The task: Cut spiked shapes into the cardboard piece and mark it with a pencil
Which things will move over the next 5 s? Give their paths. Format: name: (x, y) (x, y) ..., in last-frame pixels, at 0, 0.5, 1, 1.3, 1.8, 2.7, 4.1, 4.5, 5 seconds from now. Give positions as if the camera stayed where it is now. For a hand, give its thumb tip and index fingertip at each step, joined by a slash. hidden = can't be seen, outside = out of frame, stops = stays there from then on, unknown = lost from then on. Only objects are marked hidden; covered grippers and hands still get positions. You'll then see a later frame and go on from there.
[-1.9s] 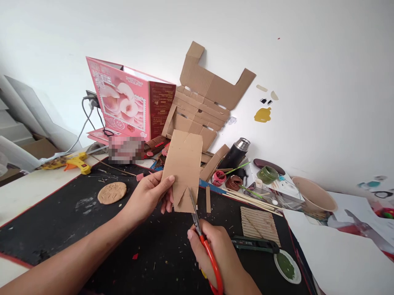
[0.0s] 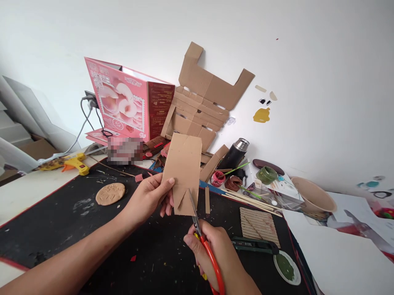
spiked cardboard piece: (183, 173) (183, 173) (183, 173) (183, 172) (186, 175) (186, 175) (163, 153) (172, 162) (185, 179)
red and yellow scissors: (199, 234) (199, 235) (198, 234) (198, 234) (200, 235) (200, 238) (198, 234) (215, 225) (219, 222)
left hand: (179, 177)/(172, 193) (180, 177)/(173, 193) (179, 178)/(172, 193) (179, 177)/(172, 192) (181, 181)/(174, 196) (181, 181)/(174, 195) (162, 163)/(159, 176) (175, 175)/(172, 179) (191, 196)/(188, 193)
right hand: (181, 234)/(187, 242) (187, 229)/(195, 244) (185, 230)/(190, 243) (178, 244)/(187, 239) (182, 235)/(189, 241) (188, 228)/(193, 243) (184, 233)/(186, 240) (205, 212)/(198, 221) (207, 210)/(205, 224)

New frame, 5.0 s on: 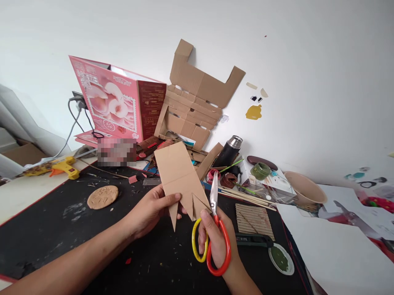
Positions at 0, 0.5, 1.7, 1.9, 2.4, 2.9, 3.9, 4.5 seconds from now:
spiked cardboard piece: (179, 179) (174, 186) (147, 166) (148, 166) (153, 169) (159, 173) (170, 182) (169, 181)
red and yellow scissors: (214, 220) (212, 219) (186, 239) (186, 241) (189, 236) (189, 236) (192, 235) (192, 234)
left hand: (184, 194)/(182, 192) (182, 188)/(181, 194) (152, 167)/(153, 164) (153, 167)/(154, 165) (160, 170)/(159, 168) (168, 176)/(167, 171) (178, 189)/(176, 189) (180, 190)/(178, 191)
right hand: (202, 208)/(201, 222) (198, 210)/(198, 223) (172, 265)/(169, 242) (178, 280)/(166, 240) (177, 242)/(171, 239) (178, 239)/(171, 237) (178, 229)/(175, 240) (173, 229)/(175, 242)

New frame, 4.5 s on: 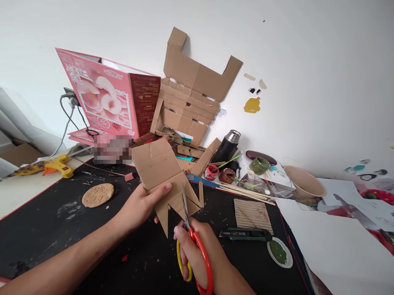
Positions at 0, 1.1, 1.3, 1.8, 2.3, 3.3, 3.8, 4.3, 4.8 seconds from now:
spiked cardboard piece: (164, 178) (164, 178) (142, 162) (155, 170) (168, 181) (158, 172) (168, 182) (144, 162) (148, 166)
red and yellow scissors: (189, 230) (188, 229) (186, 230) (205, 214) (206, 214) (206, 213) (204, 214) (200, 218) (196, 222)
left hand: (176, 186)/(174, 188) (171, 182)/(170, 184) (155, 169)/(152, 171) (160, 172)/(158, 171) (177, 183)/(176, 188) (166, 175)/(165, 172) (175, 183)/(176, 184) (158, 171)/(154, 168) (155, 168)/(155, 164)
right hand: (169, 226)/(172, 238) (171, 228)/(171, 235) (171, 227)/(170, 236) (198, 205)/(187, 212) (195, 206)/(189, 222) (196, 205)/(190, 215) (191, 206)/(188, 222) (189, 210)/(189, 223) (183, 215)/(185, 228)

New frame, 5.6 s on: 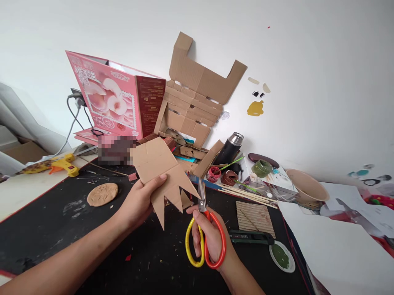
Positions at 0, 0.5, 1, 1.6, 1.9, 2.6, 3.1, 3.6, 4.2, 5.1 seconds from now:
spiked cardboard piece: (161, 174) (165, 176) (168, 178) (180, 209) (181, 231) (215, 202) (215, 199) (217, 195) (218, 194) (209, 182)
red and yellow scissors: (204, 216) (211, 213) (209, 216) (213, 210) (215, 218) (240, 220) (241, 220) (244, 216) (245, 216) (232, 214)
small triangular cardboard scrap: (186, 201) (186, 201) (186, 201) (186, 201) (186, 201) (186, 201) (186, 203) (182, 209) (181, 161) hidden
larger triangular cardboard scrap: (174, 216) (174, 216) (174, 216) (174, 216) (174, 216) (174, 216) (176, 212) (177, 210) (177, 160) hidden
left hand: (171, 176)/(168, 174) (175, 179)/(174, 177) (177, 181)/(179, 177) (186, 209)/(191, 206) (186, 241)/(195, 239) (183, 191)/(181, 192) (182, 214)/(188, 193) (182, 217)/(179, 205) (188, 167)/(182, 161) (212, 199)/(207, 205)
right hand: (195, 207)/(187, 214) (210, 200)/(194, 211) (199, 204)/(194, 216) (208, 201)/(201, 214) (204, 204)/(200, 217) (230, 190)/(234, 218) (233, 189)/(235, 212) (238, 186)/(239, 207) (237, 186)/(239, 206) (231, 190)/(226, 213)

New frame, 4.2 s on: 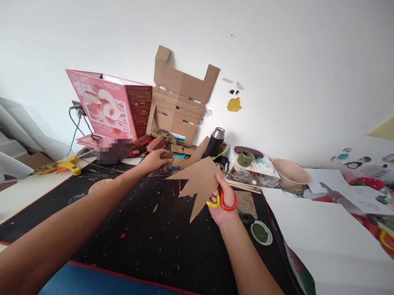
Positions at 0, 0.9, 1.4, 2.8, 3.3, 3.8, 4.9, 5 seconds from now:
spiked cardboard piece: (199, 180) (190, 170) (175, 165) (176, 170) (176, 170) (155, 152) stops
red and yellow scissors: (222, 197) (209, 195) (204, 191) (199, 192) (199, 192) (189, 197) (178, 204) (177, 204)
left hand: (176, 161)/(172, 157) (189, 181)/(187, 188) (164, 154)/(163, 157) (173, 163)/(173, 173) (179, 170)/(179, 181) (160, 153)/(160, 159) (156, 150)/(155, 155) (156, 150)/(155, 155)
right hand: (215, 172)/(217, 189) (208, 175)/(205, 195) (203, 175)/(195, 188) (190, 181)/(192, 200) (189, 182)/(189, 197) (181, 189)/(177, 198) (178, 211)/(162, 198) (179, 208)/(162, 197)

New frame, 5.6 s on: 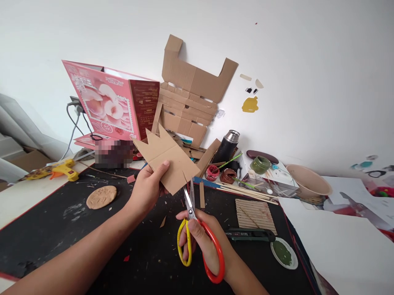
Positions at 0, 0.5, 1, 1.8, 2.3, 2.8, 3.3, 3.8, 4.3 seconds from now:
spiked cardboard piece: (168, 161) (174, 167) (175, 167) (180, 171) stops
red and yellow scissors: (193, 223) (195, 220) (196, 219) (198, 221) stops
left hand: (172, 162)/(170, 165) (184, 169)/(177, 177) (185, 171)/(177, 179) (186, 175)/(181, 184) stops
right hand: (188, 217)/(176, 219) (188, 214)/(178, 218) (188, 214)/(183, 224) (186, 215)/(184, 225) (188, 211)/(189, 227) (190, 210)/(189, 226) (188, 212)/(190, 227) stops

